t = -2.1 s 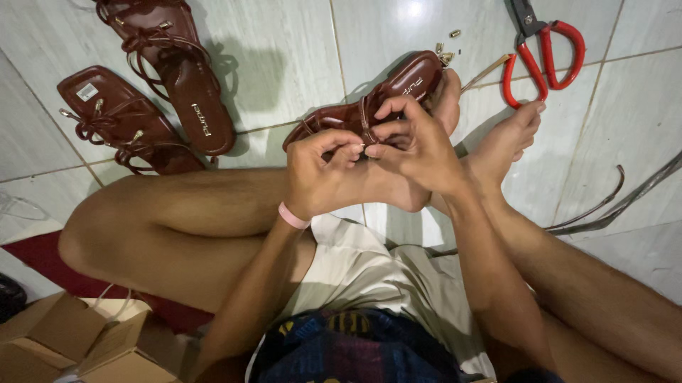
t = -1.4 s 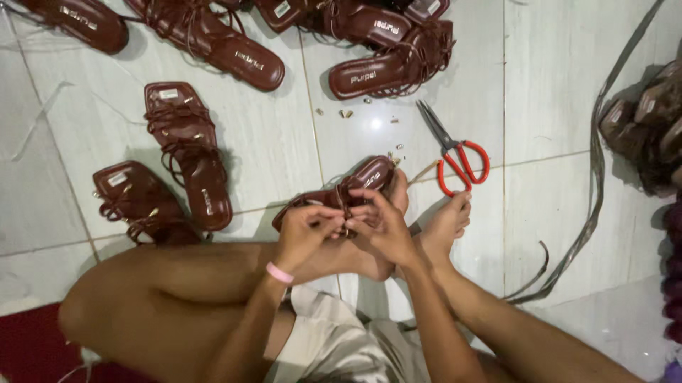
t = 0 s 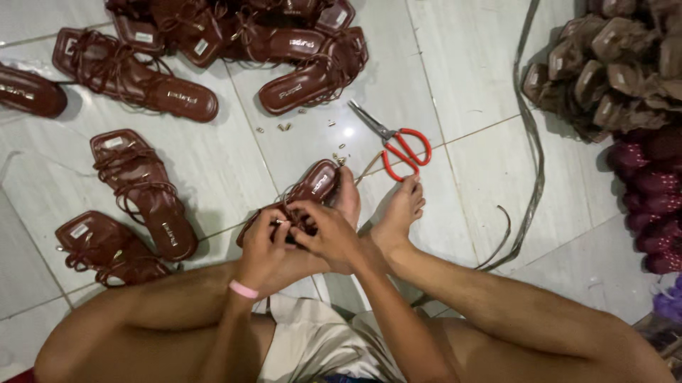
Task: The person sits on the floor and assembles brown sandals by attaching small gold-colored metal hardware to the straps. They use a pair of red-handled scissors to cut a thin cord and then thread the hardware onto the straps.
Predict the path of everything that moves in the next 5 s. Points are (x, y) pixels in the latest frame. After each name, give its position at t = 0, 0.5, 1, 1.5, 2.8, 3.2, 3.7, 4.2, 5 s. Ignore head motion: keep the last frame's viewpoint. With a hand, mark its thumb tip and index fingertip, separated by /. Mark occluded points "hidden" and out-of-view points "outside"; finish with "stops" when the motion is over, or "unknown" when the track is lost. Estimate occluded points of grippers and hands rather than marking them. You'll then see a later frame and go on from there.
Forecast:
brown strappy sandal: (293, 202) (280, 207) (292, 201) (265, 137) stops
red-handled scissors: (393, 140) (393, 140) (393, 140) (393, 140) (393, 140) (393, 140) (393, 140) (393, 140) (381, 152)
left hand: (290, 218)/(287, 214) (193, 221)/(187, 212) (229, 192)/(227, 184) (233, 204)/(228, 198) (276, 220)/(273, 211) (269, 215)/(267, 207) (285, 192)/(284, 174) (307, 192)/(308, 181) (307, 188)/(310, 183)
right hand: (293, 231)/(292, 205) (299, 216)/(301, 187) (279, 239)/(261, 226) (413, 185)/(406, 184) (365, 173)/(356, 164) (331, 184)/(327, 176) (349, 156)/(352, 139) (317, 187)/(315, 174) (384, 175)/(397, 159)

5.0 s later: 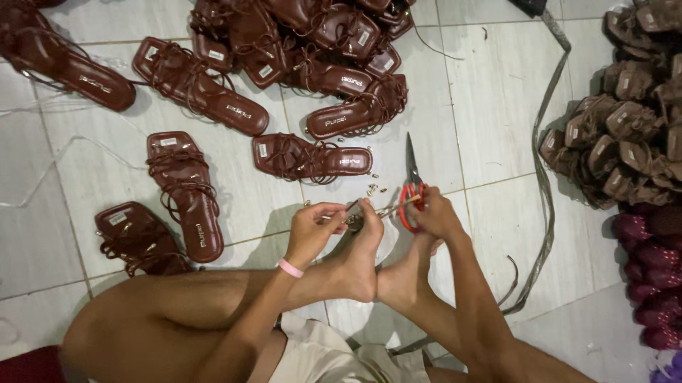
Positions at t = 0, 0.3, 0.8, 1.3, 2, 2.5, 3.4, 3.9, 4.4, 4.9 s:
red-handled scissors: (412, 186) (444, 197) (384, 257) (381, 261) (465, 208) (457, 200) (433, 249) (363, 287) (362, 286) (417, 278)
short piece of brown cord: hidden hidden hidden hidden hidden hidden (339, 203) (330, 229) (329, 229) (323, 229)
left hand: (345, 211)/(348, 207) (344, 215)/(344, 201) (339, 221)/(330, 202) (340, 229)/(330, 207) (305, 224)/(295, 221) (315, 198)/(316, 196) (348, 202)/(349, 198) (342, 228)/(332, 210) (342, 231)/(334, 213) (335, 226)/(333, 210)
right hand: (413, 208)/(426, 194) (422, 208)/(427, 212) (382, 274)/(382, 274) (380, 270)/(387, 276) (461, 195)/(451, 224) (448, 210)/(462, 213) (416, 261)/(410, 261) (357, 293)/(347, 294) (357, 289)/(357, 300) (402, 271)/(401, 271)

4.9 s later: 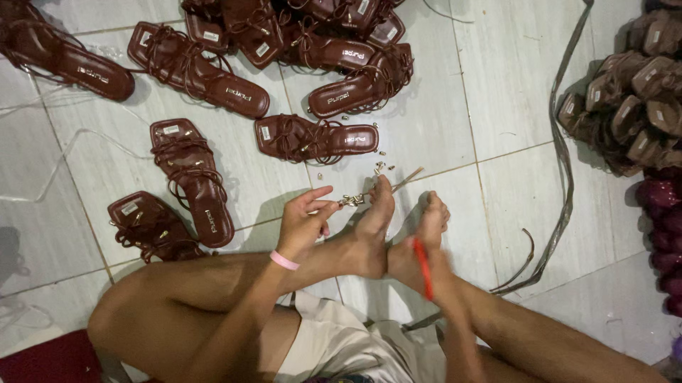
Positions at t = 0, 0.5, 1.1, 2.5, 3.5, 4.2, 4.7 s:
red-handled scissors: (420, 253) (448, 180) stops
small gold metal end cap: hidden hidden (356, 219) (358, 228) (353, 237) (357, 238) (349, 216)
short piece of brown cord: (323, 207) (295, 220) (295, 220) hidden hidden hidden hidden
left hand: (335, 205)/(333, 188) (355, 223)/(352, 202) (352, 219)/(348, 202) (346, 228)/(348, 214) (348, 238)/(351, 219) (353, 247)/(356, 222) (344, 225)/(346, 213)
right hand: (406, 247)/(405, 246) (447, 193)/(463, 186) (360, 230)/(363, 226) (367, 236)/(373, 231) (364, 241)/(367, 236) (367, 243)/(366, 230) (447, 203)/(463, 197)

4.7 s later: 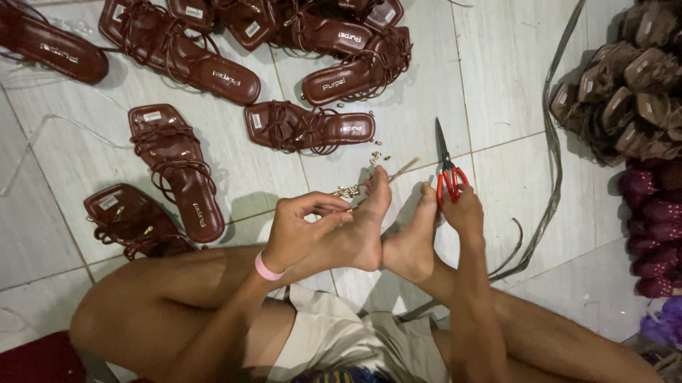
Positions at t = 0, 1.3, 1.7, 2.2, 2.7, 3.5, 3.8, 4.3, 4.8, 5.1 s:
red-handled scissors: (448, 168) (364, 263) (364, 262) (415, 241) (476, 174) (464, 183) stops
small gold metal end cap: (350, 210) (346, 214) (348, 215) (343, 207) (341, 203) (350, 212) (347, 212) (359, 216) (357, 216) (364, 216)
left hand: (345, 219)/(346, 206) (339, 219)/(341, 214) (339, 218)/(341, 214) (338, 212)/(341, 200) (333, 205)/(342, 200) (340, 218)/(344, 212) (331, 217)/(341, 211) (346, 225)/(352, 212) (343, 222)/(346, 195) (312, 156)/(296, 136)
right hand: (444, 190)/(460, 184) (359, 282)/(361, 270) (360, 272)/(364, 271) (410, 234)/(404, 228) (465, 175)/(471, 204) (366, 221)/(366, 211) (361, 223)/(352, 214) (368, 224)/(358, 225) (366, 217)/(358, 219) (375, 217)/(365, 217)

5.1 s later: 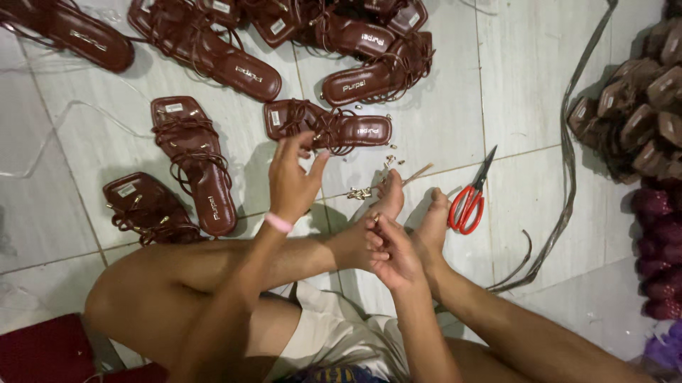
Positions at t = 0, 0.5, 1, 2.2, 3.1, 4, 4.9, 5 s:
brown strappy sandal: (327, 127) (332, 126) (299, 179) (291, 181) (287, 176) (292, 174) (289, 177) (287, 176)
small gold metal end cap: (375, 218) (413, 241) (408, 239) (310, 189) (311, 192) (336, 144) stops
left hand: (329, 155)/(315, 134) (332, 131)/(326, 119) (301, 198)/(301, 174) (307, 211)/(305, 206) (304, 204)/(300, 198) (308, 193)/(300, 184) (302, 190)/(301, 188) (302, 191)/(301, 188)
right hand: (386, 219)/(376, 219) (418, 238)/(411, 238) (410, 234)/(401, 236) (337, 187)/(331, 192) (327, 197)/(325, 195) (346, 144)/(350, 152) (473, 204)/(471, 210) (470, 206)/(469, 213)

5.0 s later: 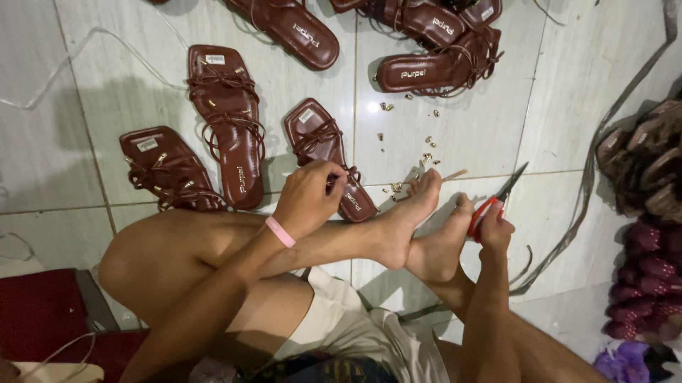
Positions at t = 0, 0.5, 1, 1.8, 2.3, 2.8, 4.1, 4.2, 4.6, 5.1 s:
red-handled scissors: (497, 202) (452, 236) (391, 221) (393, 222) (471, 202) (500, 198) stops
small gold metal end cap: (380, 136) (380, 136) (380, 136) (380, 136) (380, 136) (380, 136) (372, 175) (367, 180) (358, 180) (355, 183)
right hand: (485, 212)/(481, 217) (443, 222)/(447, 207) (388, 233)/(388, 224) (391, 223)/(411, 223) (461, 203)/(472, 214) (501, 198)/(516, 205) (377, 176)/(377, 174) (371, 182)/(370, 179) (368, 180)/(366, 177) (363, 184)/(363, 179)

